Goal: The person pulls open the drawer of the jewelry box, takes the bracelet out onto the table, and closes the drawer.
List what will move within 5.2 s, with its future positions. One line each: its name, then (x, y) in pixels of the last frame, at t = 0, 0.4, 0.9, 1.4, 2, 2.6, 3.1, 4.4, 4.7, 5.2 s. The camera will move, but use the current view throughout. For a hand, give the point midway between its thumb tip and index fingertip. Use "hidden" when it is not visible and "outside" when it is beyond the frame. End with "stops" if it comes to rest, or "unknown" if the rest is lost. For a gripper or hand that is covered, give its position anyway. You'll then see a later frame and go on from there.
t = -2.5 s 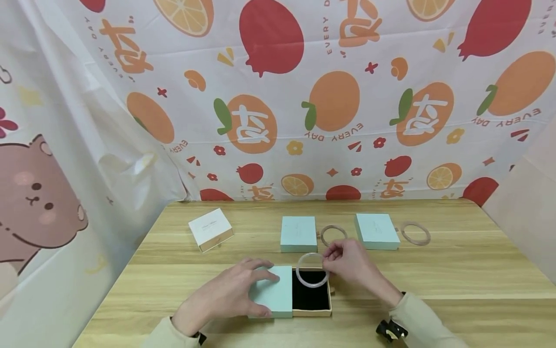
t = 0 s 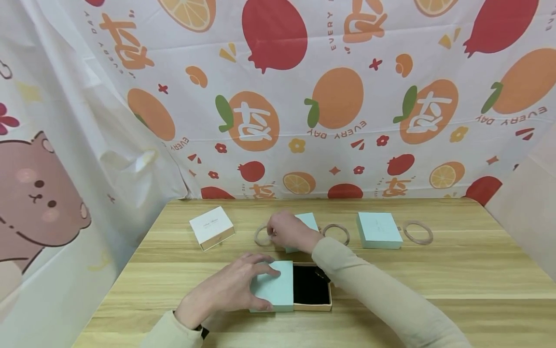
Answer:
right hand: (256, 238) (262, 240) (261, 242) (273, 239) (320, 275) (315, 279) (304, 278) (299, 282) stops

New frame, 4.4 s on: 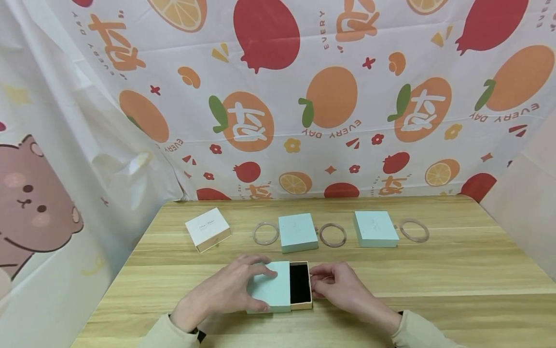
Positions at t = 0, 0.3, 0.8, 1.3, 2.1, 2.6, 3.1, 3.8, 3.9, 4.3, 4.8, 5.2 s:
mint green jewelry box: (278, 286) (277, 286) (276, 287) (275, 285) (272, 285) (270, 285) (269, 285) (270, 285) (269, 285) (249, 275) (231, 256) (228, 238)
white jewelry box: (208, 229) (208, 229) (208, 229) (208, 229) (208, 229) (208, 229) (208, 229) (208, 229) (208, 229) (208, 229) (208, 229) (205, 216)
left hand: (258, 294) (258, 295) (258, 295) (258, 295) (259, 294) (259, 294) (259, 294) (261, 295) (260, 294) (238, 284) (220, 262) (216, 242)
right hand: (296, 282) (294, 282) (293, 282) (289, 282) (282, 283) (276, 287) (277, 286) (277, 285) (277, 285) (283, 285) (288, 285) (288, 286)

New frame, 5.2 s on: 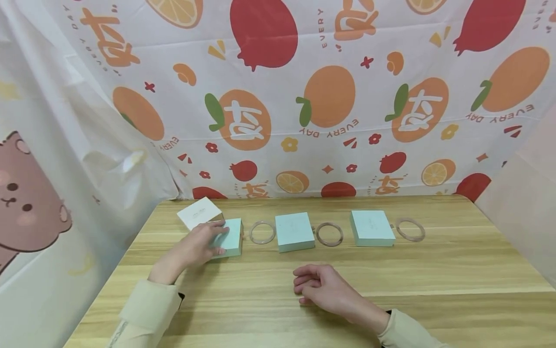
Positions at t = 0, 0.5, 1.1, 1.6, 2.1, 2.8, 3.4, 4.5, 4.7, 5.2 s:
white jewelry box: (201, 216) (200, 214) (201, 214) (199, 245) (196, 286) (228, 289) (277, 292) stops
left hand: (213, 242) (217, 236) (187, 227) unknown

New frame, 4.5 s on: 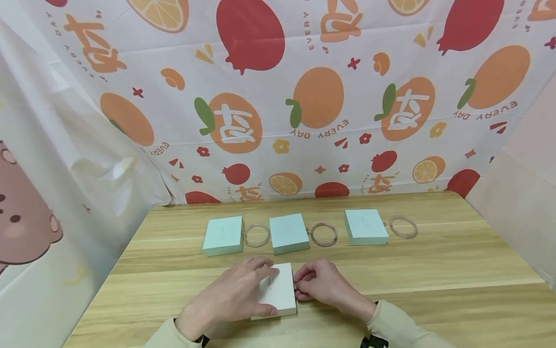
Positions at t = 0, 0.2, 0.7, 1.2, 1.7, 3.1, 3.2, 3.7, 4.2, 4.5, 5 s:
left hand: (264, 293) (264, 293) (263, 293) (263, 293) (263, 294) (263, 294) (262, 294) (263, 294) (259, 293) (254, 295) (248, 296)
right hand: (278, 287) (279, 287) (281, 287) (286, 286) (290, 286) (302, 284) (302, 285) (308, 285) (308, 285) (305, 282) (282, 280)

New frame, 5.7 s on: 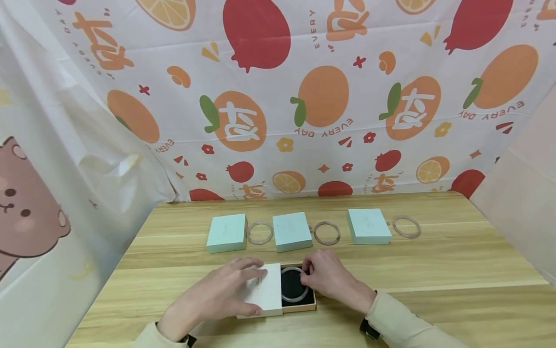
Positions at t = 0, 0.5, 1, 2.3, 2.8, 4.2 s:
grayish translucent bangle bracelet: (293, 284) (295, 285) (297, 284) (339, 276) (347, 277) (353, 277)
right hand: (289, 277) (290, 275) (293, 274) (334, 269) (346, 273) (297, 283)

